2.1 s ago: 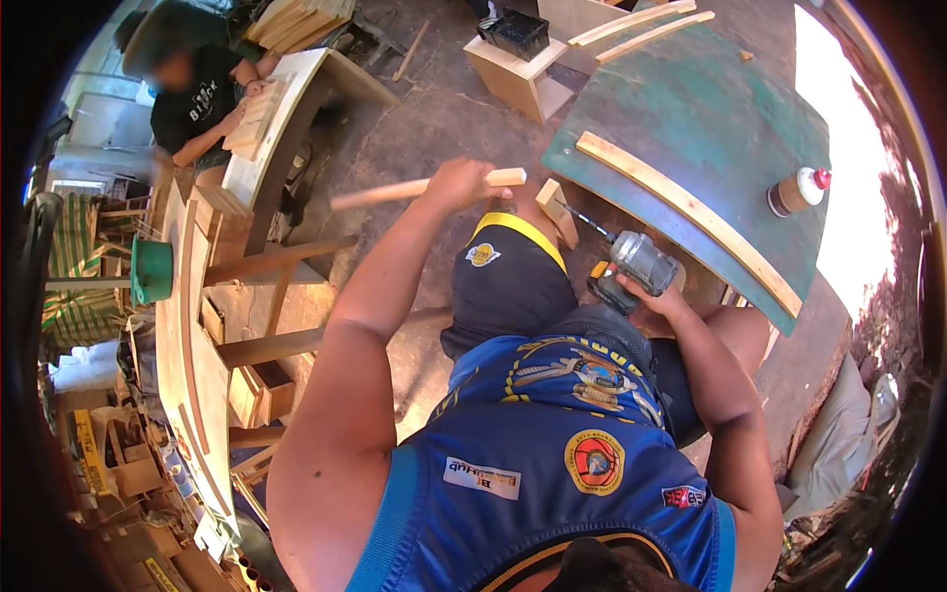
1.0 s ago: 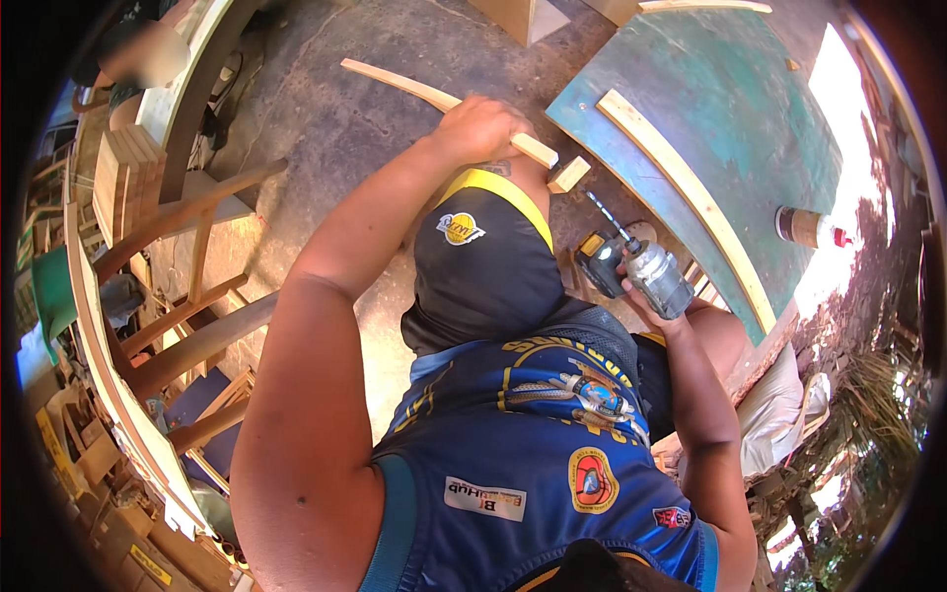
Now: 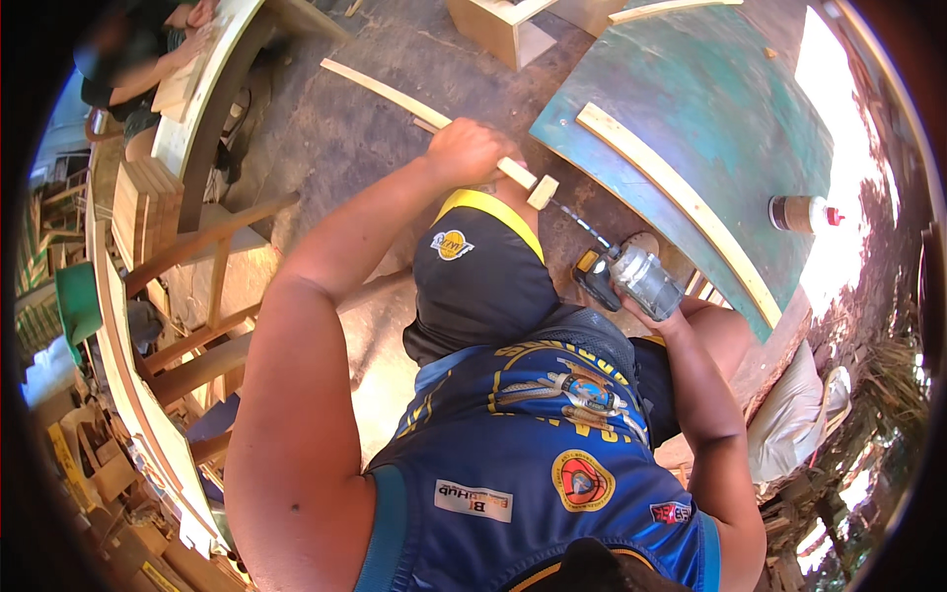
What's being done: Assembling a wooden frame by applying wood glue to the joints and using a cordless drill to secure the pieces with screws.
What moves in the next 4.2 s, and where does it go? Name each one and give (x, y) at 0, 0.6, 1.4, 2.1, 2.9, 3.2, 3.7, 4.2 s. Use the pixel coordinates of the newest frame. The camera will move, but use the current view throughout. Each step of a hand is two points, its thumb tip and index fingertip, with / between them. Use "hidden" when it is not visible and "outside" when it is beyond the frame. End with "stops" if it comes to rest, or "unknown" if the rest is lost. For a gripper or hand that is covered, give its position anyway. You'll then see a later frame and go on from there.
left hand: (505, 169)/(512, 160) (501, 172)/(481, 167) (513, 171)/(506, 164) (506, 171)/(516, 161) (508, 169)/(520, 158) (507, 170)/(520, 155) stops
right hand: (618, 303)/(615, 266) (604, 297)/(596, 267) (621, 314)/(616, 279) (633, 290)/(618, 267) (637, 281)/(618, 258) (619, 298)/(615, 259) stops

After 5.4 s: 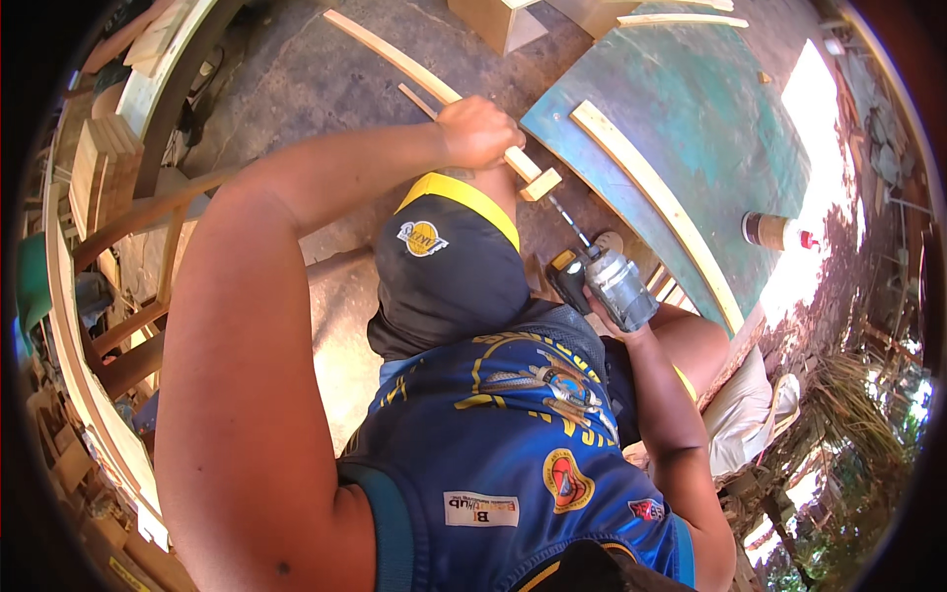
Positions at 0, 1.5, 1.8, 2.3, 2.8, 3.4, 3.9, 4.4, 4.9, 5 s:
left hand: (498, 153)/(508, 145) (510, 155)/(527, 127) (456, 106)/(456, 109) (488, 84)/(500, 113) (492, 87)/(495, 111) (495, 94)/(485, 117) (497, 97)/(491, 110) (505, 98)/(501, 109) (487, 87)/(501, 114) (474, 83)/(495, 116)
right hand: (597, 292)/(589, 263) (584, 296)/(588, 265) (584, 290)/(587, 267) (584, 292)/(585, 264) (582, 294)/(581, 267) (572, 276)/(564, 258) (578, 278)/(571, 257) (576, 280)/(573, 271) (574, 293)/(582, 277) (574, 291)/(580, 276)

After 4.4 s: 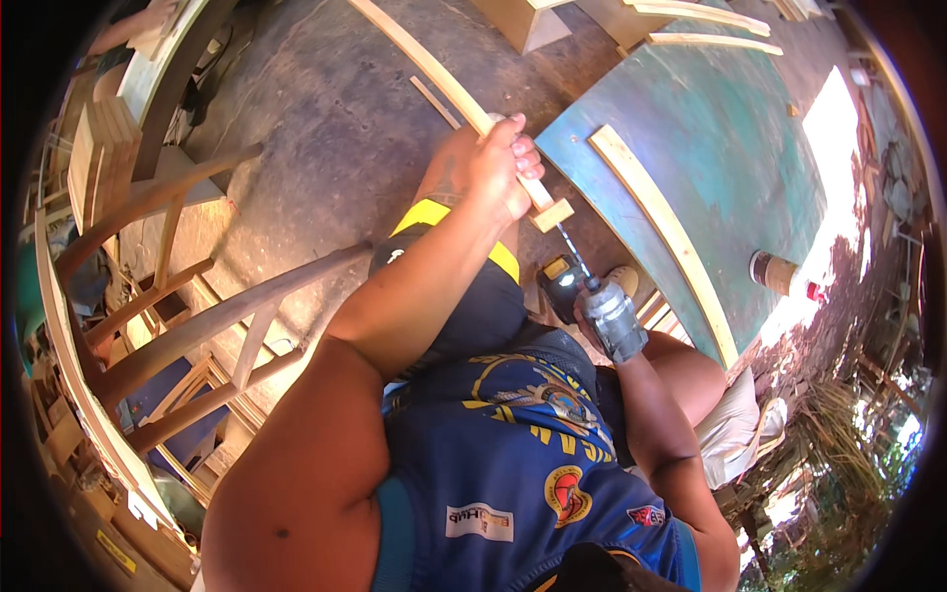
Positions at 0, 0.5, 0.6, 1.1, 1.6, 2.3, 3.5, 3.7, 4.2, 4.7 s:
cordless drill: (605, 315) (610, 316) (606, 316) (592, 300) (593, 296) (791, 256) (780, 254) stops
U-shaped wooden frame: (536, 192) (531, 181) (529, 181) (527, 190) (519, 185) (532, 183) (647, 460) (655, 439) (663, 445) (681, 305)
left hand: (521, 118)/(515, 129) (502, 104)/(514, 136) (489, 98)/(508, 137) (502, 98)/(491, 136) (495, 98)/(484, 132) (441, 63)/(466, 86) (713, 315)/(738, 216) (475, 61)/(436, 27) (105, 142)/(172, 143) (602, 13)/(573, 31)
right hand: (576, 303)/(574, 293) (572, 322)/(582, 306) (572, 319)/(580, 304) (565, 313)/(570, 279) (568, 312)/(568, 278) (770, 244)/(784, 236) (719, 445)/(726, 426) (759, 522)/(758, 503) (787, 425)/(772, 422) (751, 354)/(741, 347)

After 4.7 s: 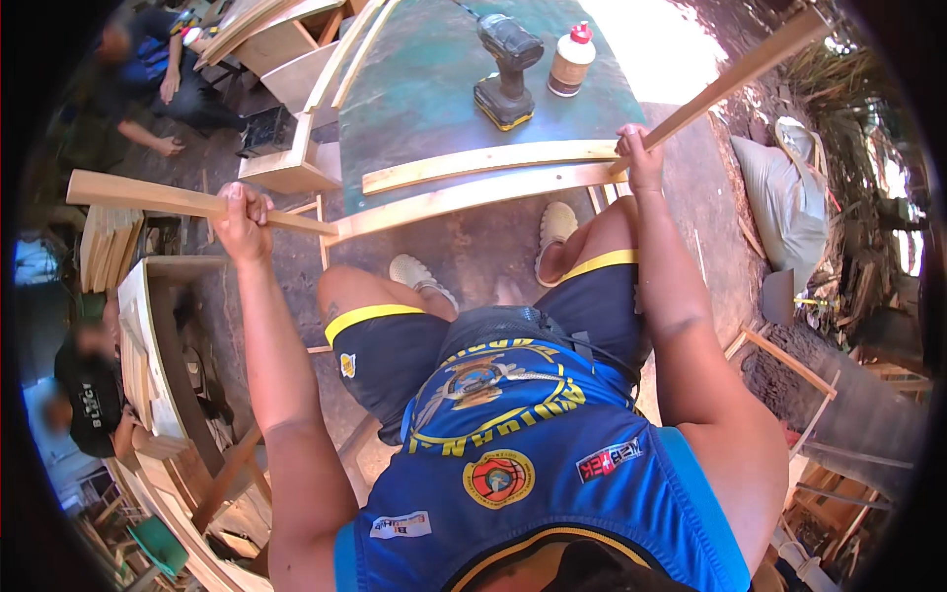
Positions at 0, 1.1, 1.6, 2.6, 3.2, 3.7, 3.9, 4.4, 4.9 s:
U-shaped wooden frame: (476, 191) (495, 186) (493, 183) (492, 191) (488, 196) (416, 208) (358, 231) (420, 259) (417, 272)
left hand: (236, 189)/(245, 202) (573, 198)/(591, 180) (572, 197)/(593, 181) (589, 187)/(595, 175) (588, 195)/(597, 178) (573, 212)/(554, 172) (509, 227)/(481, 174) (442, 282)/(419, 245) (443, 276)/(440, 268)
right hand: (627, 127)/(619, 136) (652, 129)/(640, 129) (657, 129)/(647, 129) (642, 140)/(630, 141) (641, 145)/(629, 148) (591, 122)/(576, 100) (559, 89)/(480, 46) (488, 190)/(474, 159) (501, 69)/(507, 52)

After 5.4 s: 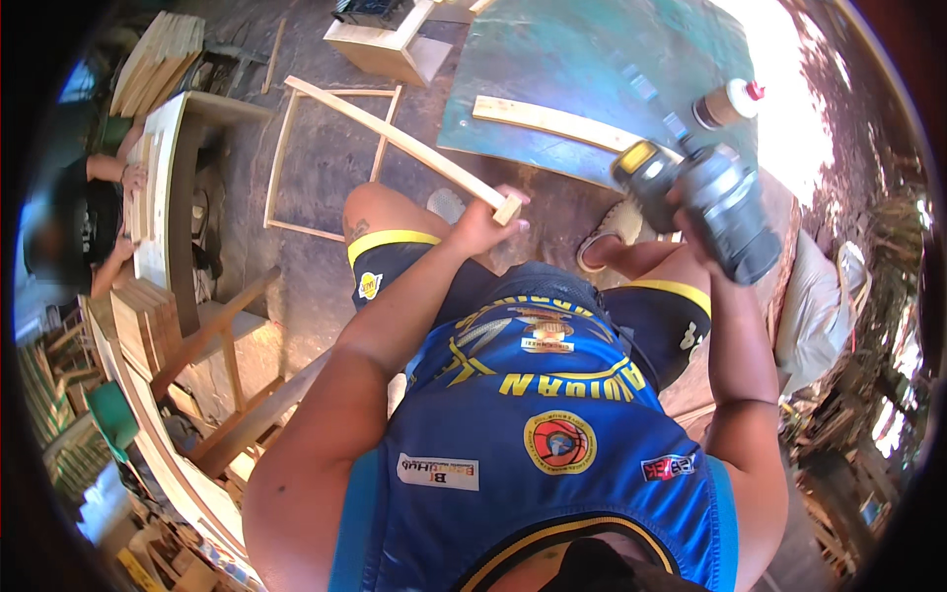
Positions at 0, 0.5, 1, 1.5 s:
cordless drill: (707, 200) (587, 275) (572, 281) (572, 269)
U-shaped wooden frame: (505, 209) (458, 199) (443, 199) (452, 186)
left hand: (524, 226)/(525, 207) (482, 212)/(476, 186) (478, 218)/(469, 187) (484, 202)/(477, 178)
right hand: (671, 196)/(678, 169) (573, 280)/(560, 254) (553, 300)/(550, 255) (557, 280)/(546, 240)

